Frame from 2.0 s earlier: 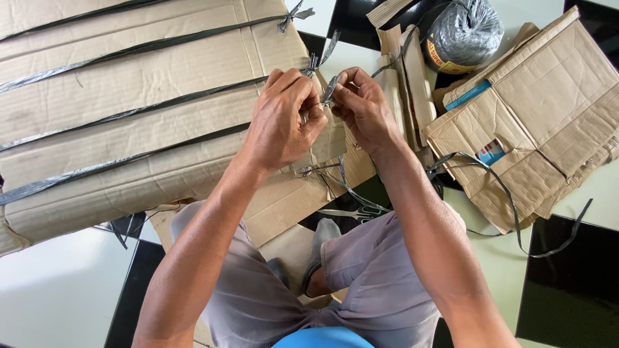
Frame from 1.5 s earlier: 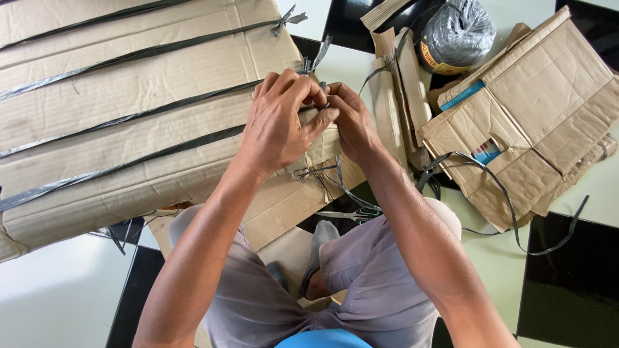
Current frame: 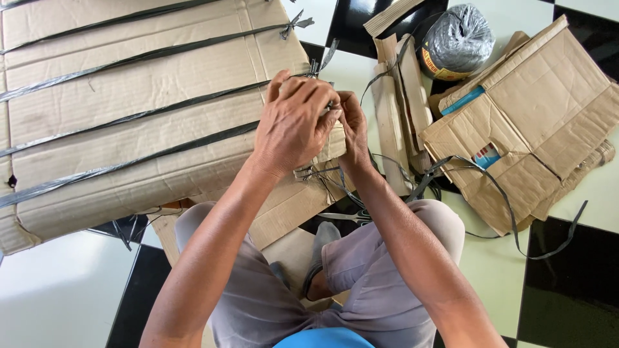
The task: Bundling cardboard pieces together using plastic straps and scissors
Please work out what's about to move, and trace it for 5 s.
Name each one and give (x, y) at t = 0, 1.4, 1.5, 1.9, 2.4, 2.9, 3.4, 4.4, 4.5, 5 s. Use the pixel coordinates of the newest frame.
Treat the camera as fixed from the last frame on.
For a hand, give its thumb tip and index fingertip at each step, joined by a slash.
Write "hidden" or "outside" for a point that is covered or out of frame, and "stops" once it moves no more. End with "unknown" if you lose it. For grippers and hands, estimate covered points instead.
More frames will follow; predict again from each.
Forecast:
knotted black plastic strap: (164, 153) (203, 104) stops
short black plastic strap: (346, 189) (346, 189) (346, 189) (356, 176) (378, 171) (356, 201) (344, 208) (342, 205) (341, 207) (342, 168)
left hand: (335, 109)/(331, 106) (338, 184)/(343, 181) (330, 184)/(330, 179) (332, 200)/(332, 194) (342, 185)/(343, 178) (361, 168)/(367, 181) (359, 175)/(361, 155) (339, 151)/(354, 156) (339, 153)/(351, 159) (316, 183)/(315, 187)
right hand: (335, 103)/(328, 102) (375, 151)/(376, 151) (378, 155)/(379, 154) (357, 190)/(357, 185) (367, 162)/(367, 154) (380, 166)/(381, 151) (363, 178)/(354, 182) (377, 175)/(371, 176) (387, 173)/(381, 173) (396, 189)/(389, 188)

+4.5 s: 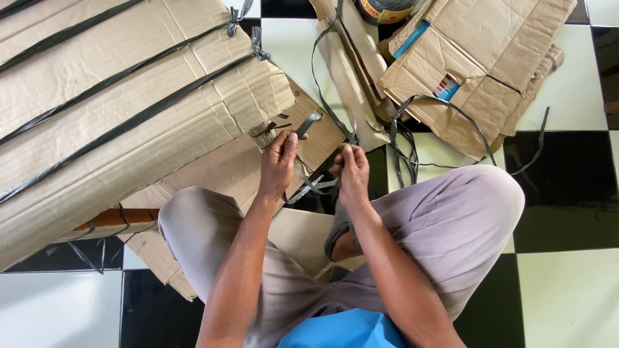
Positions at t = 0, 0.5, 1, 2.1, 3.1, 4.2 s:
short black plastic strap: (308, 188) (303, 152) (230, 160) stops
long black plastic strap: (476, 126) (476, 126) (476, 126) (407, 106) (365, 139) (380, 155)
left hand: (293, 137)/(306, 140) (282, 174)/(282, 178) (285, 188)/(286, 173) (327, 179)/(329, 171) (341, 159)/(339, 150) (341, 178)/(342, 172)
right hand: (346, 146)/(341, 147) (362, 160)/(355, 161) (333, 166)/(329, 162) (373, 157)/(370, 145) (327, 183)/(328, 183) (384, 154)/(388, 153)

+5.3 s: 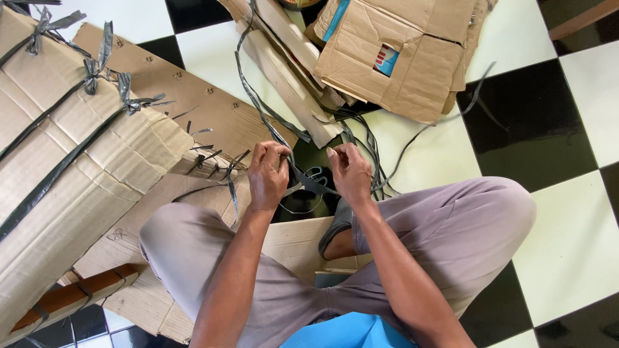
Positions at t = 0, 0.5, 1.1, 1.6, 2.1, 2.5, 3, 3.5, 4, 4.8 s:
long black plastic strap: (311, 184) (305, 175) (305, 160) (303, 162) (301, 164) (299, 167) (305, 166) (304, 165) (305, 165) (295, 172)
left hand: (285, 152)/(290, 153) (293, 153)/(301, 154) (304, 156)/(295, 145) (300, 160)/(286, 141) (295, 155)/(294, 149) (297, 155)/(293, 156) (304, 163)/(301, 162) (301, 164)/(303, 161) (301, 161)/(301, 156) (284, 150)/(279, 147)
right hand: (328, 150)/(332, 155) (304, 168)/(304, 157) (310, 160)/(310, 159) (310, 162)/(308, 164) (309, 166)/(306, 167) (303, 171)/(305, 162) (310, 169)/(307, 157) (309, 170)/(309, 155) (307, 164)/(306, 166) (300, 177)/(302, 178)

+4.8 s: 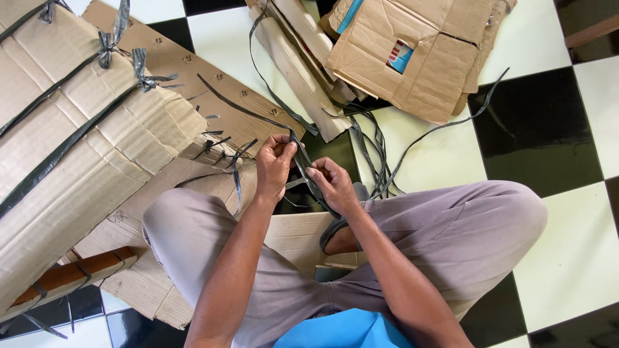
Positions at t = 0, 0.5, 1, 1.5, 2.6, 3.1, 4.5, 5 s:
long black plastic strap: (304, 166) (295, 178) (313, 165) (308, 168) (312, 159) (317, 159) stops
left hand: (293, 143)/(289, 140) (285, 139)/(282, 139) (311, 156)/(310, 152) (304, 150)/(307, 148) (312, 152)/(307, 153) (313, 156)/(310, 157) (316, 154)/(311, 149) (310, 149)/(306, 148)
right hand: (308, 171)/(310, 172) (302, 195)/(307, 193) (321, 163)/(318, 155) (314, 172)/(310, 164) (318, 152)/(318, 152) (325, 152)/(323, 159) (324, 158)/(320, 163) (328, 154)/(323, 160)

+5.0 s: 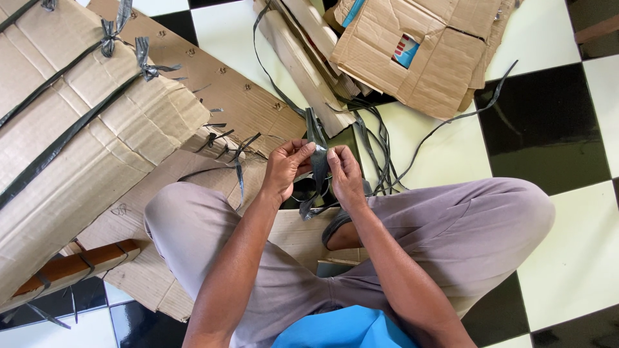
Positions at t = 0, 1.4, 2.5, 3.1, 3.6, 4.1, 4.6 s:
long black plastic strap: (320, 159) (309, 160) (320, 156) (322, 153) (318, 144) (335, 150) (299, 145)
left hand: (314, 146)/(310, 145) (301, 132)/(301, 138) (318, 155)/(317, 155) (317, 151)/(317, 153) (312, 144)/(313, 148) (337, 177)/(332, 162) (293, 132)/(295, 135)
right hand: (332, 151)/(327, 157) (313, 161)/(313, 165) (325, 156)/(324, 156) (330, 154)/(327, 155) (334, 149)/(339, 139) (352, 110)/(351, 112) (311, 161)/(303, 149)

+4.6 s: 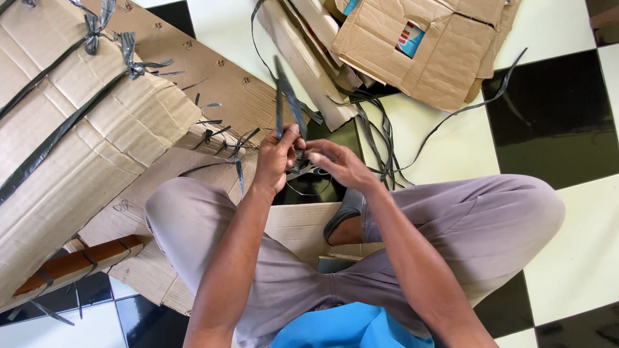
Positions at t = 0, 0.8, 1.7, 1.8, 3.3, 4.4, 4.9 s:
long black plastic strap: (300, 140) (304, 140) (338, 151) (340, 152) (339, 152) (332, 146) (309, 142)
left hand: (294, 127)/(295, 130) (277, 115)/(280, 118) (348, 172)/(333, 146) (343, 181)/(337, 167) (311, 138)/(294, 148) (287, 138)/(307, 134) (280, 136)/(295, 135)
right hand: (312, 156)/(304, 144) (308, 153)/(311, 156) (363, 122)/(348, 135) (374, 116)/(357, 127) (371, 124)/(369, 128) (374, 122)/(372, 129) (320, 144)/(320, 146)

